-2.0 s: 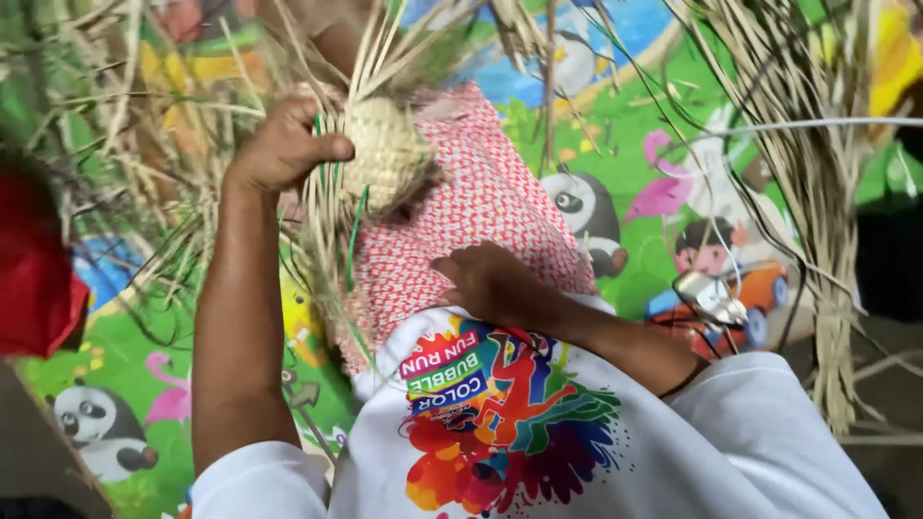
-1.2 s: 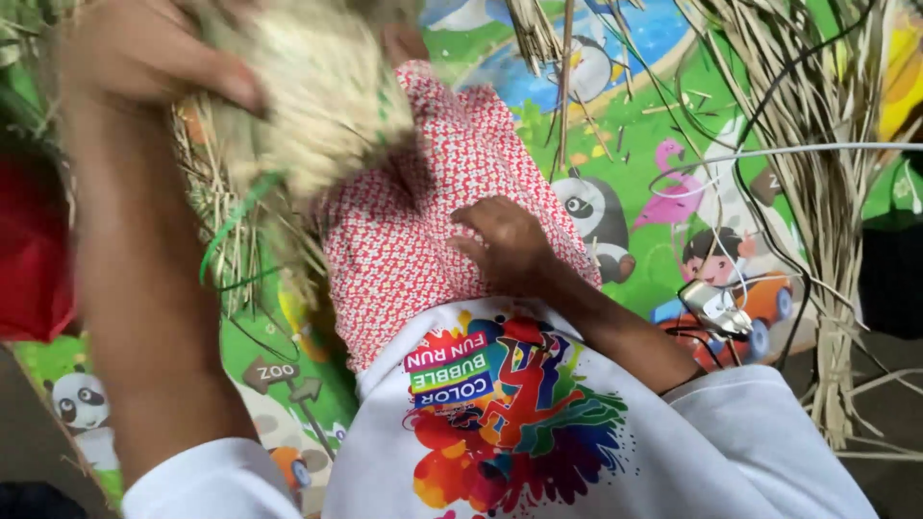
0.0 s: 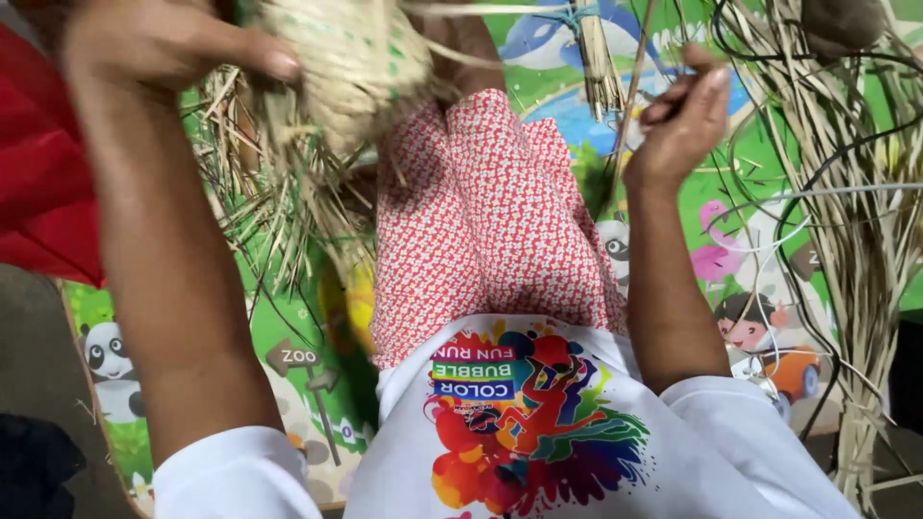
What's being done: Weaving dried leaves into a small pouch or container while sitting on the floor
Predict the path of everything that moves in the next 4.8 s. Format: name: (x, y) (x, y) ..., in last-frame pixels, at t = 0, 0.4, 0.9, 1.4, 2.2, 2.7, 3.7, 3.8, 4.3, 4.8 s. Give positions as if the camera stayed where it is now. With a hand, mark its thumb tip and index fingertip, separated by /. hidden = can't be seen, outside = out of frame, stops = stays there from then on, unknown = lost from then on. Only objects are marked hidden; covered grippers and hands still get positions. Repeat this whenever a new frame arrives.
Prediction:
woven dried-leaf pouch: (350, 65) (463, 169) (462, 161) (459, 159) (435, 163) (447, 156) (453, 153) (454, 154) (455, 151) (452, 157)
thin brown weaving stick: hidden hidden (599, 106) (528, 117) (498, 126) (500, 123) stops
thin green leaf strip: hidden (422, 231) (416, 229) (416, 225) (408, 209) (420, 200) stops
left hand: (285, 75)/(317, 8) (437, 173)/(444, 157) (435, 163)/(437, 136) (441, 162)/(421, 113) (472, 203)/(440, 171) (481, 188)/(420, 169) (488, 184)/(430, 173) (489, 184)/(429, 177) (483, 182)/(433, 182) (476, 188)/(440, 189)
right hand: (724, 74)/(692, 51) (699, 66)/(701, 49) (607, 101)/(589, 81) (546, 102)/(540, 99) (487, 131)/(505, 115) (480, 133)/(497, 117) (478, 137)/(488, 127) (480, 133)/(490, 121) (485, 130)/(495, 116) (484, 139)/(493, 123)

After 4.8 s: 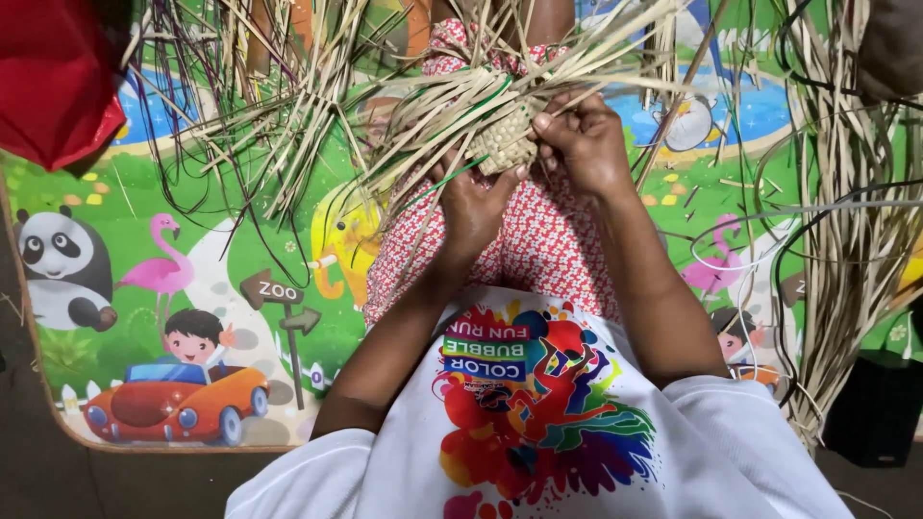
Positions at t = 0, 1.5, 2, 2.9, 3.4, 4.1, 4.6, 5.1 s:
thin green leaf strip: (453, 174) (452, 161) (453, 163) (443, 148) (450, 149) (389, 248) (442, 188) (475, 152)
left hand: (520, 171)/(480, 164) (520, 167)/(467, 146) (518, 174)/(480, 151) (479, 209)/(472, 194) (475, 161)/(469, 137) (349, 296)/(337, 286) (334, 302)/(308, 266) (455, 172)/(460, 178)
right hand: (541, 122)/(554, 107) (544, 122)/(549, 120) (538, 124)/(547, 116) (522, 119)/(536, 107) (532, 106)/(541, 96) stops

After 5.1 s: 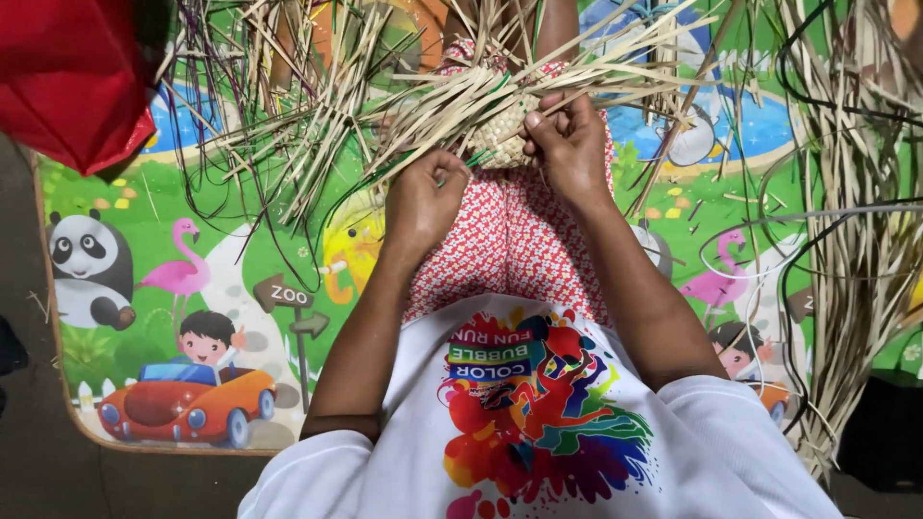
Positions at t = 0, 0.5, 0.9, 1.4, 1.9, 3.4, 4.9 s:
thin brown weaving stick: (558, 105) (555, 106) (555, 108) (557, 108) (559, 111) (534, 130) hidden
left hand: (457, 178)/(462, 184) (457, 164)/(460, 175) (458, 161)/(457, 171) (460, 160)/(458, 171) (459, 161)/(456, 173) (473, 162)/(473, 171) (475, 156)/(475, 162)
right hand: (532, 118)/(542, 105) (531, 116)/(541, 105) (530, 117)/(540, 108) (534, 117)/(542, 108) (536, 119)/(544, 111) (506, 153)/(508, 140) (522, 118)/(531, 126)

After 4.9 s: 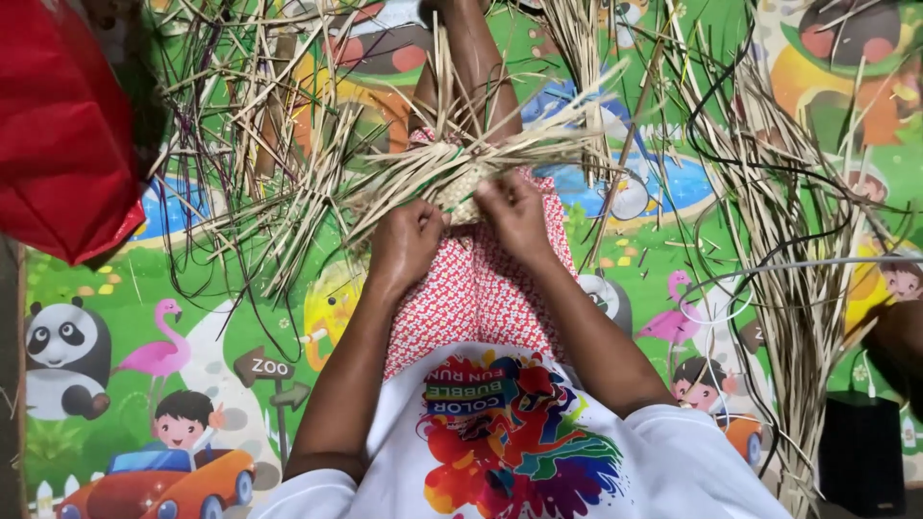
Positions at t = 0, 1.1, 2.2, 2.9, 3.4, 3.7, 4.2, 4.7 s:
thin green leaf strip: hidden hidden (464, 199) (461, 191) (444, 207) (448, 203) (454, 195) hidden
left hand: (440, 220)/(440, 225) (440, 209)/(441, 210) (435, 209)/(438, 211) (439, 202)/(431, 196) (432, 205)/(422, 209) (439, 200)/(431, 210) (450, 203)/(426, 197) (477, 221)/(421, 197)
right hand: (476, 186)/(485, 192) (455, 196)/(464, 188) (482, 176)/(490, 176) (479, 184)/(478, 188) (459, 191)/(469, 190) (457, 195)/(464, 198) (468, 186)/(473, 188) (452, 195)/(469, 188)

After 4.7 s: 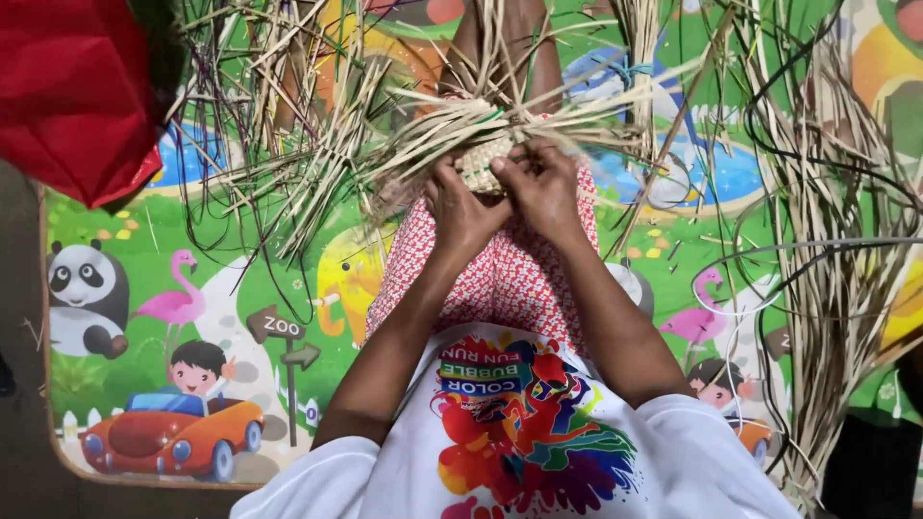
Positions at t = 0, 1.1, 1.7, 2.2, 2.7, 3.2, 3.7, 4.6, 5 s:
thin brown weaving stick: hidden hidden (703, 260) (627, 176) (554, 190) (550, 165) (513, 163) (546, 136) (546, 137)
thin green leaf strip: hidden (593, 162) (562, 158) (538, 155) (414, 166) (436, 169) (437, 170) (449, 180) (454, 184)
left hand: (515, 194)/(459, 162) (508, 194)/(456, 164) (509, 163)/(461, 150) (472, 165)/(458, 150) (470, 162)/(459, 152) (474, 166)/(460, 155) (473, 170)/(455, 156) (469, 190)/(465, 162) (448, 208)/(438, 194)
right hand: (494, 164)/(512, 158) (735, 154)/(728, 162) (653, 319)/(657, 294) (646, 166)/(638, 172) (535, 199)/(543, 207) (545, 156)/(547, 159) (524, 161)/(521, 160) (534, 137)/(543, 130) (532, 140)/(541, 132)

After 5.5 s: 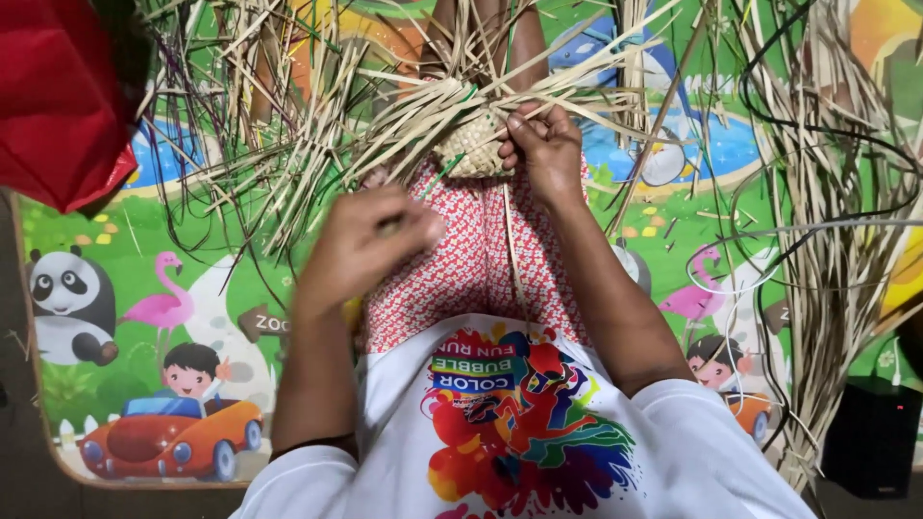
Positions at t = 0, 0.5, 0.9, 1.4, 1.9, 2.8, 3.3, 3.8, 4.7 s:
thin brown weaving stick: (528, 115) (528, 115) (526, 118) (516, 114) (522, 111) (529, 118) (524, 126) (510, 126) (598, 100)
thin green leaf strip: (440, 176) (450, 158) (474, 138) (467, 140) (460, 143) (452, 156) (454, 157) (470, 145) (497, 124)
left hand: (438, 227)/(435, 230) (433, 171)/(435, 173) (452, 161)/(452, 161) (484, 159)/(472, 149) (442, 162)/(452, 162) (439, 174)/(439, 184) (439, 169)/(443, 179) (458, 152)/(453, 164) (466, 141)/(452, 155)
right hand: (514, 118)/(522, 109) (515, 119)/(523, 109) (512, 130)/(533, 122) (507, 129)/(511, 132) (514, 114)/(523, 112) (527, 112)/(526, 115) (533, 114)/(534, 111) (492, 139)/(494, 130) (562, 101)/(561, 109)

